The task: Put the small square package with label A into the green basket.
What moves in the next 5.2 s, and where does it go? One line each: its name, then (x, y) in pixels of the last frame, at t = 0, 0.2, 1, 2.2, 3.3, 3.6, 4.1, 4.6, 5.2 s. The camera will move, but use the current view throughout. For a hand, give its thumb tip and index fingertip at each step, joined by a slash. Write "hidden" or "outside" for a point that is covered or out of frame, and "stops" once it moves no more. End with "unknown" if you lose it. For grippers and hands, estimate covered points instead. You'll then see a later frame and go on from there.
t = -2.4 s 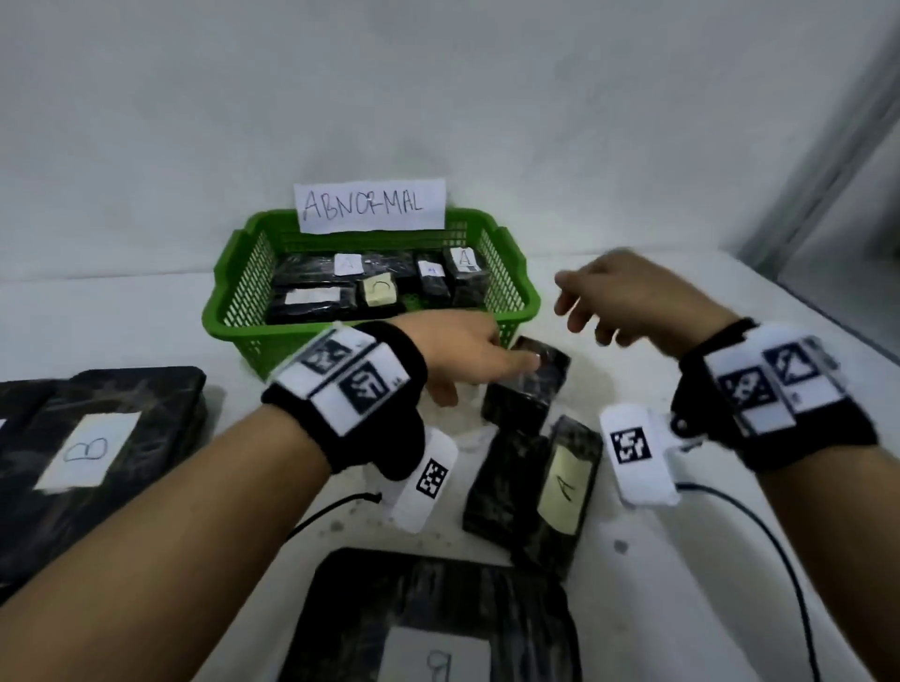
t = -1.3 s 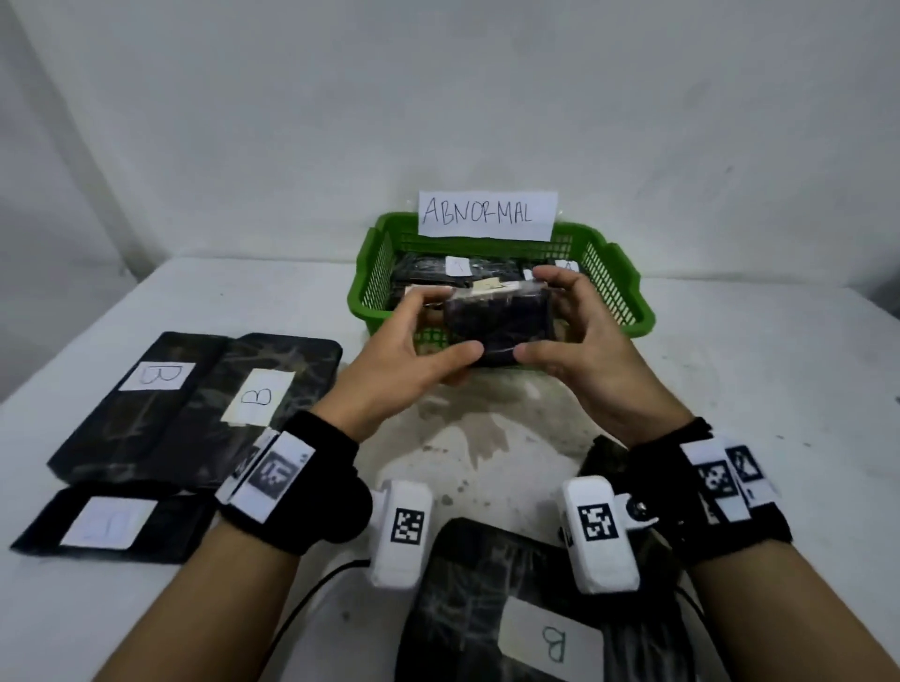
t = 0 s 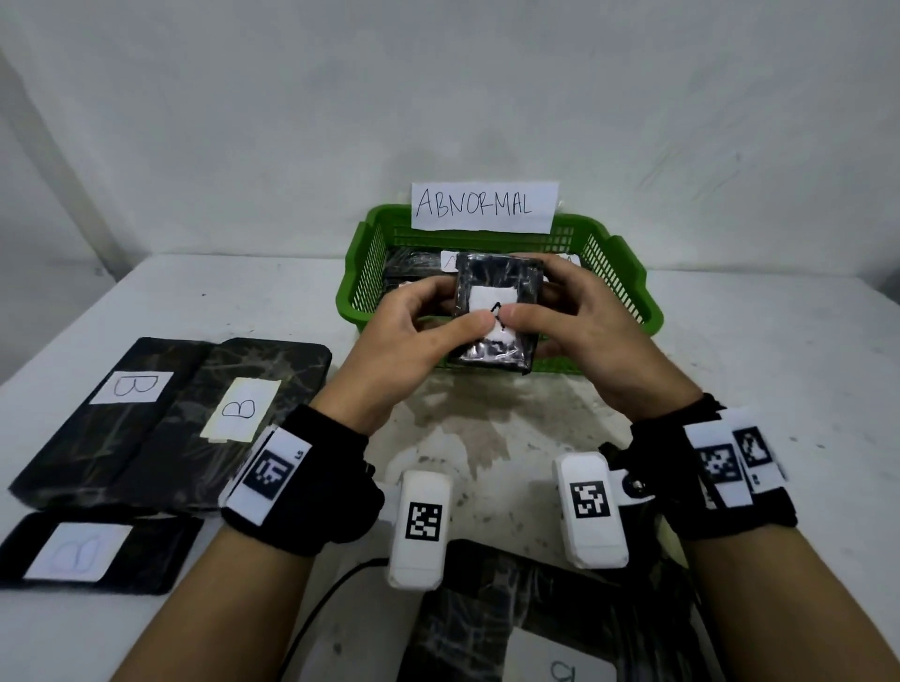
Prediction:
small square black package with white label A: (496, 311) (492, 310) (492, 286) (505, 291) (502, 296) (505, 299) (501, 270) (516, 285) (488, 283)
left hand: (490, 316)/(480, 286) (484, 320)/(482, 293) (485, 309)/(462, 260) (458, 292)/(462, 255) (472, 312)/(467, 251) (464, 301)/(471, 252) (452, 296)/(454, 238) (473, 315)/(479, 259) (486, 306)/(460, 249)
right hand: (501, 309)/(502, 263) (489, 311)/(502, 265) (500, 290)/(509, 254) (511, 288)/(515, 274) (499, 296)/(509, 258) (508, 297)/(513, 264) (541, 273)/(529, 251) (515, 292)/(519, 268) (518, 278)/(514, 269)

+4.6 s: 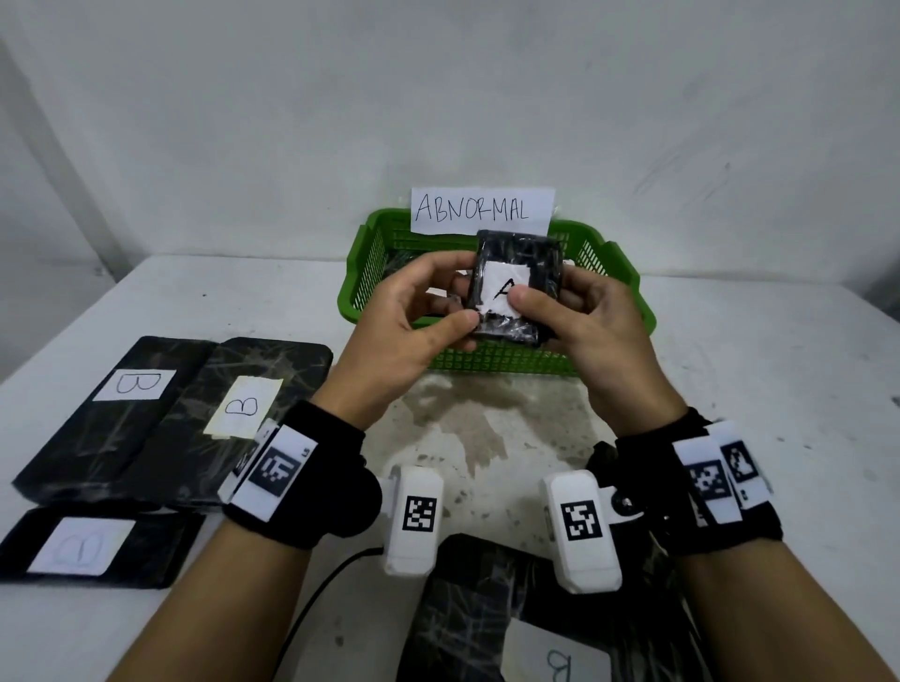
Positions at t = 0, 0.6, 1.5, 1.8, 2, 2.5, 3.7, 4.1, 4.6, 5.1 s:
small square black package with white label A: (515, 287) (488, 285) (501, 297) (517, 294) (500, 310) (509, 306) (509, 301) (515, 301) (496, 295) (488, 287)
left hand: (473, 316)/(479, 262) (487, 306)/(460, 252) (474, 304)/(468, 269) (481, 313)/(483, 273) (453, 274)/(472, 280) (502, 323)/(487, 254) (473, 272)/(504, 283) (495, 335)/(480, 245) (486, 338)/(471, 250) (481, 335)/(463, 252)
right hand: (514, 294)/(518, 271) (517, 281)/(513, 272) (517, 273)/(505, 249) (502, 292)/(538, 254) (488, 328)/(534, 248) (511, 292)/(524, 246) (506, 331)/(520, 256) (509, 299)/(517, 259) (480, 319)/(524, 234) (497, 294)/(510, 252)

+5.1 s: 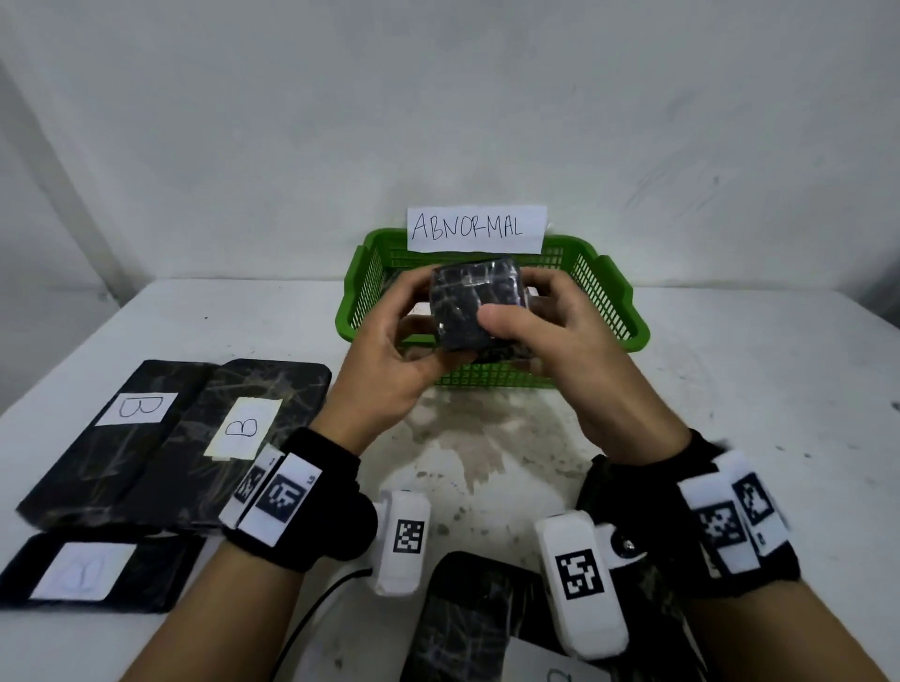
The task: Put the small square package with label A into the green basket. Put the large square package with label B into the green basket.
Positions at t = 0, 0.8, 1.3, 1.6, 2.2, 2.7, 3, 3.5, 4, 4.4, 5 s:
small square black package with white label A: (480, 305) (475, 297) (492, 248) (506, 265) (432, 297) (397, 303) (389, 316) (423, 361) stops
large square black package with label B: (548, 647) (548, 647) (548, 647) (548, 647) (548, 647) (548, 647) (548, 647) (548, 647) outside (505, 375) (477, 400)
left hand: (475, 352)/(455, 272) (446, 298)/(460, 274) (429, 219)/(445, 239) (448, 249)/(444, 276) (343, 251)/(361, 239) (356, 258)/(374, 257) (361, 263)/(375, 260) (458, 269)/(458, 285) (475, 613)/(465, 551) (433, 357)/(413, 326) (430, 380)/(413, 353)
right hand: (487, 313)/(501, 270) (499, 309)/(498, 282) (516, 241)/(522, 217) (521, 249)/(537, 255) (378, 301)/(408, 293) (409, 325)/(377, 285) (401, 335)/(392, 324) (458, 337)/(467, 337) (531, 491)/(521, 460) (563, 358)/(540, 329) (506, 390)/(521, 360)

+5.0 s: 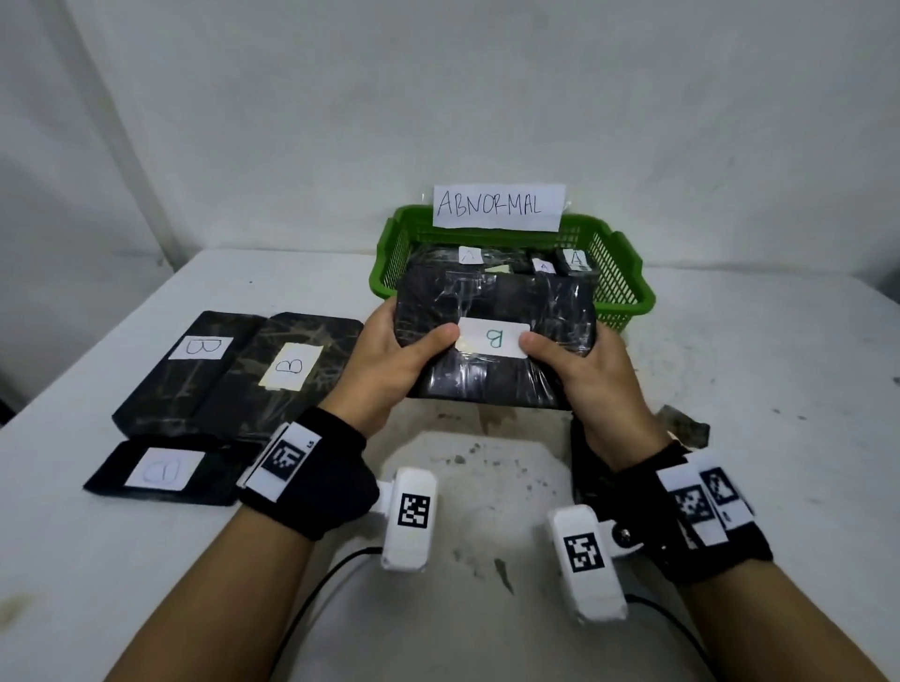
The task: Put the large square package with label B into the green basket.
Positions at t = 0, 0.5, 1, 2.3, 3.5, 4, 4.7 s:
large square black package with label B: (494, 339) (502, 318) (508, 332) (526, 302) (510, 339) (529, 305) (552, 294)
left hand: (452, 327)/(438, 305) (448, 286)/(439, 291) (467, 312)/(451, 294) (436, 254)/(461, 266) (469, 329)/(445, 293) (525, 344)/(488, 265) (497, 281)/(532, 265)
right hand: (519, 337)/(534, 314) (573, 283)/(557, 274) (552, 327)/(570, 291) (564, 326)/(582, 266) (550, 327)/(590, 287) (551, 270)/(596, 253) (556, 295)/(570, 217)

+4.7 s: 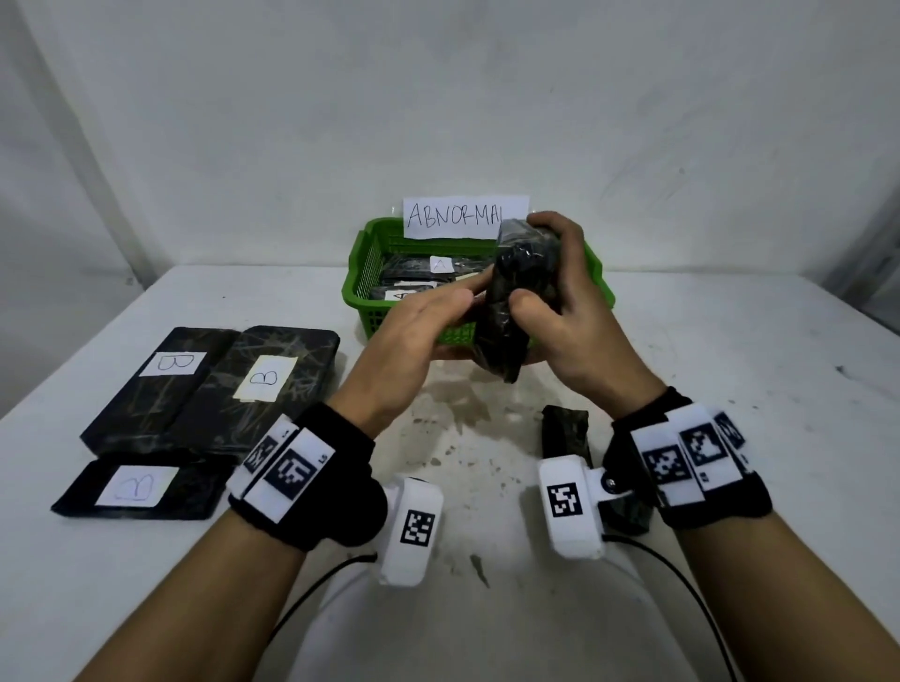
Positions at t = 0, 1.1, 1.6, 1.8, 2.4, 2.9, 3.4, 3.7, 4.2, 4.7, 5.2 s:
large square black package with label B: (515, 298) (503, 305) (453, 258) (444, 256) (404, 298) (459, 279) (459, 280) (448, 269) (402, 296) (421, 286) (401, 323)
left hand: (459, 287)/(493, 271) (493, 344)/(473, 274) (426, 340)/(435, 226) (414, 331)/(425, 225) (413, 252)/(409, 233) (419, 289)/(431, 256) (433, 338)/(436, 240) (400, 268)/(429, 234) (351, 224)/(414, 255) (400, 301)/(406, 249) (315, 212)/(376, 212)
right hand: (515, 298)/(526, 226) (494, 290)/(515, 241) (480, 237)/(493, 159) (465, 262)/(489, 167) (467, 235)/(463, 244) (455, 276)/(452, 256) (506, 195)/(460, 223) (432, 271)/(460, 186) (384, 379)/(392, 223) (408, 253)/(461, 235) (395, 397)/(424, 215)

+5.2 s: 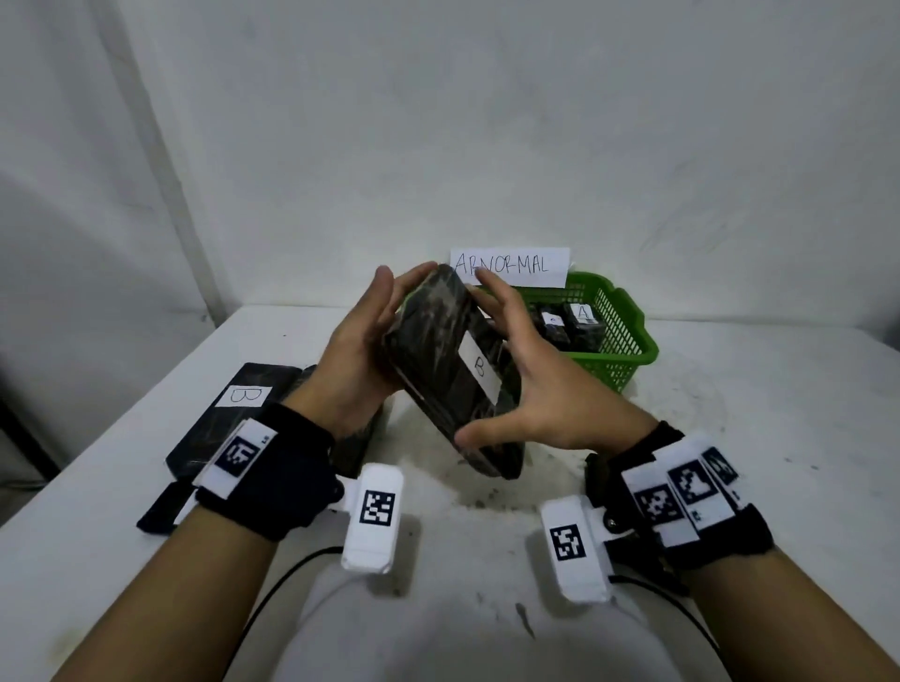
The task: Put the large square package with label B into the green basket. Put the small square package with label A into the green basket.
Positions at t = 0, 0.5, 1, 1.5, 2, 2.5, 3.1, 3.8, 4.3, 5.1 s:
large square black package with label B: (456, 370) (448, 335) (367, 352) (416, 436) (424, 460) (428, 430) stops
slim black package with blue letter A label: hidden hidden hidden hidden hidden hidden (640, 505) (491, 340) (505, 308) (514, 314)
left hand: (389, 272)/(436, 270) (442, 320)/(422, 274) (284, 336)/(304, 301) (379, 482)/(338, 499) (400, 473)/(358, 447) (443, 428)/(426, 421) (633, 537)/(591, 478) (472, 344)/(460, 315) (487, 326)/(483, 306) (499, 338)/(496, 316)
right hand: (450, 439)/(479, 273) (474, 429)/(490, 318) (395, 442)/(417, 320) (422, 371)/(438, 336) (413, 527)/(421, 421) (453, 454)/(442, 388) (619, 441)/(616, 429) (522, 343)/(520, 309) (517, 328)/(525, 303) (524, 321)/(527, 300)

